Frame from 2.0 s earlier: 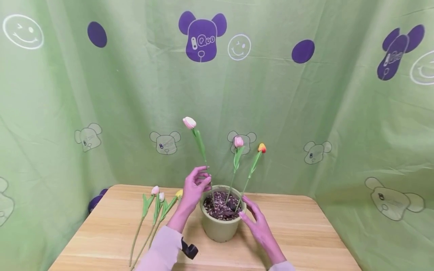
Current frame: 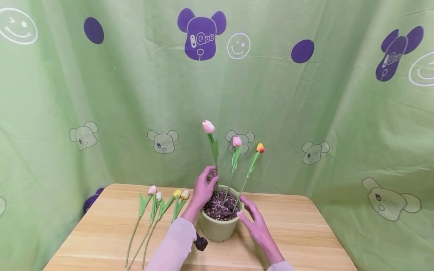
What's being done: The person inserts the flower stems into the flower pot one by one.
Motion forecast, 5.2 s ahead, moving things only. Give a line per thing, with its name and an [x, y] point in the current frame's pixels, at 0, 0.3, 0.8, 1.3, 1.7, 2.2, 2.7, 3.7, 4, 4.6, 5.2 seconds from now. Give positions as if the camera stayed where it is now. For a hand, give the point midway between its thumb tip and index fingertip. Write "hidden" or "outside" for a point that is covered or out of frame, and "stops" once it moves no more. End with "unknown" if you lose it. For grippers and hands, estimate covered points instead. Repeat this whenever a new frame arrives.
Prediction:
pink tulip: [216, 159] [219, 161] [218, 163] [219, 163] [221, 164] [218, 163] [221, 165] [224, 167] [224, 168] [222, 164] [222, 163]
left hand: [228, 172] [230, 175] [230, 177] [230, 178] [230, 178] [229, 177] [230, 179] [232, 184] [231, 185] [231, 184] [230, 181]

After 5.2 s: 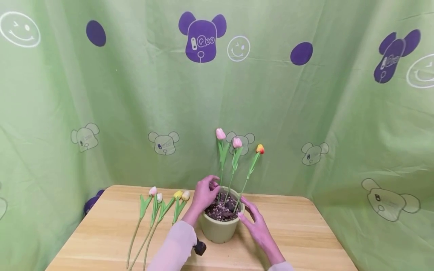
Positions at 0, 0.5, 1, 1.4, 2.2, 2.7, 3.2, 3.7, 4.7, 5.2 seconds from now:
pale pink-white tulip: [140, 218] [140, 218] [140, 218] [140, 218] [143, 218] [144, 213] [152, 188] [167, 173] [198, 152] [206, 154]
left hand: [230, 182] [202, 181] [155, 210] [145, 225] [149, 231] [149, 226] [160, 206] [178, 193] [211, 171] [220, 170]

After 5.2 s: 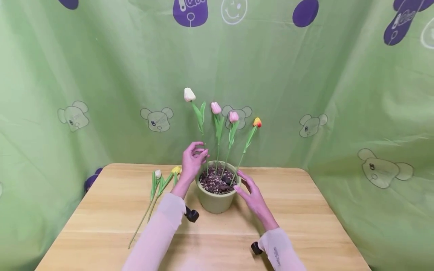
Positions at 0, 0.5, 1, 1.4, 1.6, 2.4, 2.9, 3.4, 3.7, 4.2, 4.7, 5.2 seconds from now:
pale pink-white tulip: [202, 132] [205, 134] [205, 136] [210, 139] [212, 141] [212, 145] [212, 146] [211, 144] [209, 143] [208, 145] [211, 145] [212, 146]
left hand: [217, 148] [219, 149] [220, 150] [222, 153] [222, 154] [223, 160] [222, 161] [222, 161] [221, 159] [221, 160] stops

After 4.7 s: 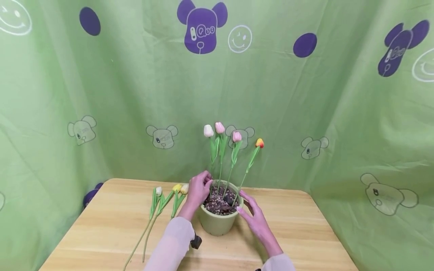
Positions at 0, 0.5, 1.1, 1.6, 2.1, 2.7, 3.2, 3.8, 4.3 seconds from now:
left hand: [223, 178] [223, 180] [222, 176] [223, 178] [223, 180] [222, 177] [221, 176] [193, 185] [157, 216]

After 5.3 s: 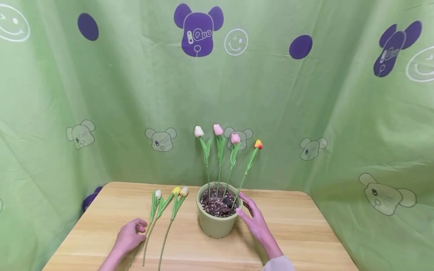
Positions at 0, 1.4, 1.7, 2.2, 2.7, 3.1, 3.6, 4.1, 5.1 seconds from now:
white tulip: [151, 221] [147, 220] [146, 220] [149, 213] [153, 208] [157, 202] [165, 192] [182, 180] [220, 161]
left hand: [158, 229] [152, 230] [152, 228] [154, 223] [159, 218] [163, 212] [173, 202] [191, 192] [228, 172]

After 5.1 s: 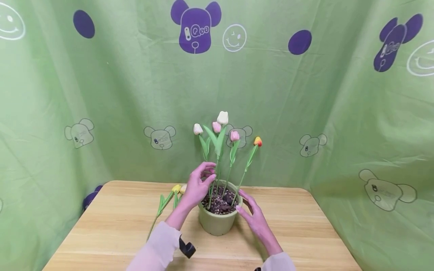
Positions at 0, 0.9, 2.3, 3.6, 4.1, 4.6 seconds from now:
white tulip: [218, 159] [229, 164] [231, 169] stops
left hand: [227, 170] [238, 171] [239, 178] stops

